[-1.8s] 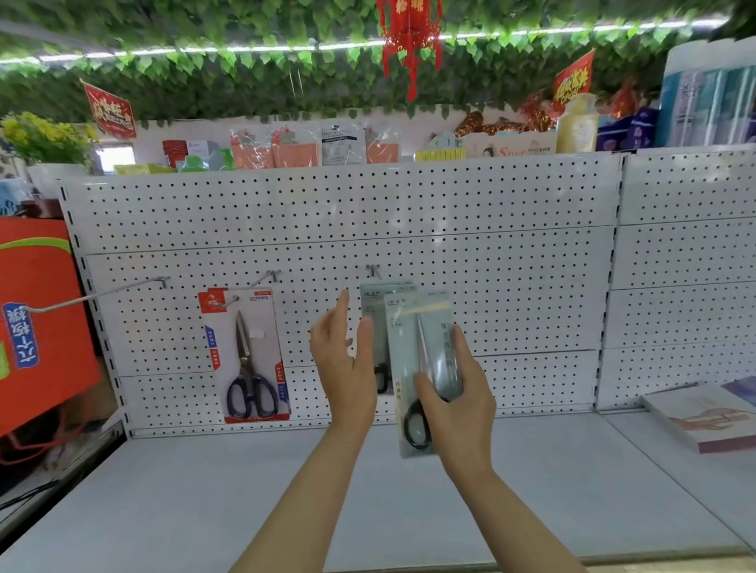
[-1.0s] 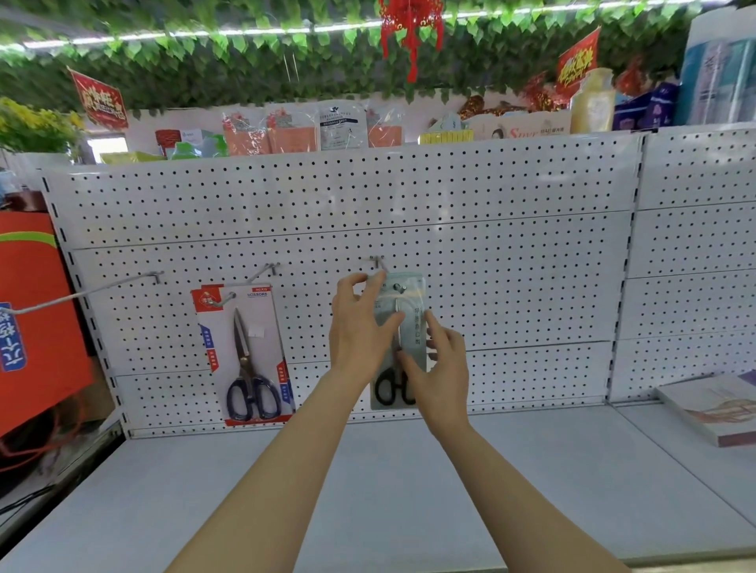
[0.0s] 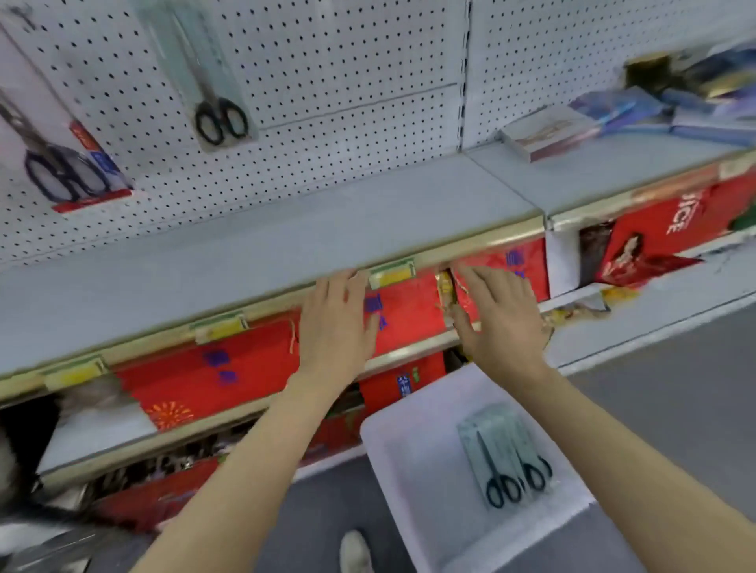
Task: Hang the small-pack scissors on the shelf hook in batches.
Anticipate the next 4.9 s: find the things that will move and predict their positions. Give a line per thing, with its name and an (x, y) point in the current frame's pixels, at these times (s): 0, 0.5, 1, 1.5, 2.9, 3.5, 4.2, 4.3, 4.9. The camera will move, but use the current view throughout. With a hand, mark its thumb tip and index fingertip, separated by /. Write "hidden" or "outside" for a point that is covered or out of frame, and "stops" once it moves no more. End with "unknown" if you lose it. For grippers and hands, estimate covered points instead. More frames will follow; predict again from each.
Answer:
small scissors in pale green pack: (493, 461) (493, 461) (490, 454) (452, 453) (287, 178) (171, 54) (183, 65) (173, 60) hidden
small scissors in pale green pack: (523, 449) (523, 449) (523, 449) (495, 460) (391, 200) (287, 95) (270, 104) (258, 104) (228, 99)
left hand: (374, 317)/(363, 272) (454, 447)/(440, 427) (515, 467)/(460, 455) (467, 461)/(444, 439) (300, 178)/(227, 137) (184, 45)/outside (195, 63)/(120, 24) (154, 52)/(99, 18) (184, 30)/outside
right hand: (459, 299)/(464, 264) (535, 439)/(539, 418) (541, 462)/(542, 446) (488, 475)/(516, 450) (386, 207)/(411, 144) (266, 91)/(283, 1) (244, 89)/(258, 8) (235, 90)/(248, 11) (206, 91)/(218, 23)

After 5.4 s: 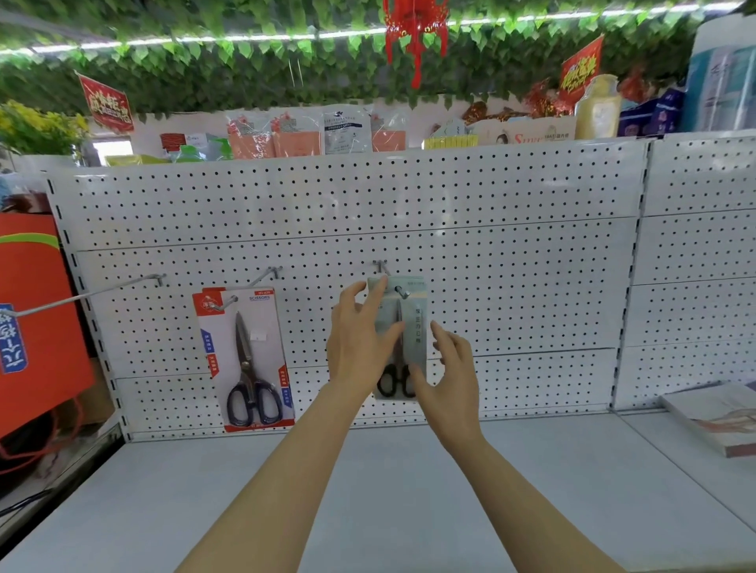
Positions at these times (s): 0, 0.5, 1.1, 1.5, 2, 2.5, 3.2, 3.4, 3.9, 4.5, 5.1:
small scissors in pale green pack: hidden hidden outside outside outside outside outside outside (494, 536) (425, 387) (412, 367)
small scissors in pale green pack: hidden hidden outside outside outside outside outside outside outside (516, 433) (488, 403)
left hand: (401, 320)/(383, 274) (474, 471)/(453, 413) outside outside outside outside outside outside (466, 499)/(458, 503) (410, 363)/(371, 332) (398, 353)/(367, 326)
right hand: (414, 363)/(433, 320) (585, 491)/(596, 440) outside outside outside outside outside outside outside/(651, 507) (475, 443)/(560, 372) (453, 415)/(523, 351)

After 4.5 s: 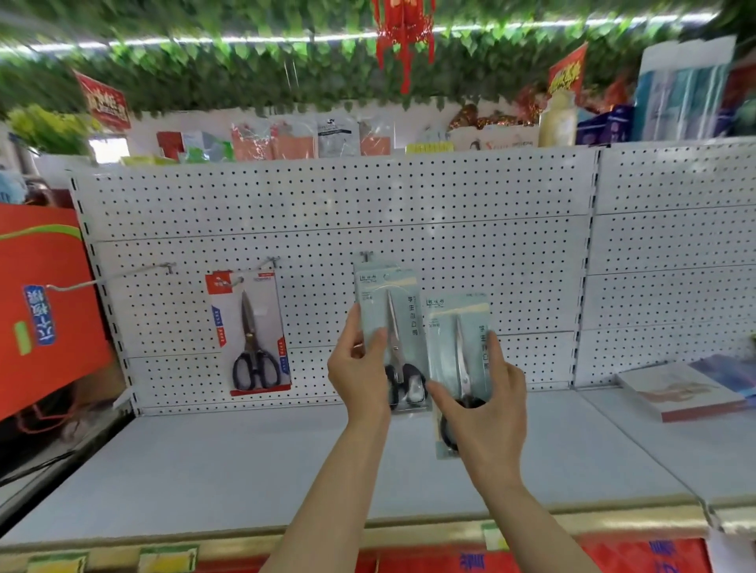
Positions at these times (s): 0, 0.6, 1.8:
small scissors in pale green pack: (459, 373) (443, 356) (385, 315)
left hand: (383, 325)/(353, 302) (376, 322)/(352, 301) (381, 302)/(364, 265)
right hand: (428, 380)/(493, 327) (416, 366)/(471, 316) (367, 335)/(405, 296)

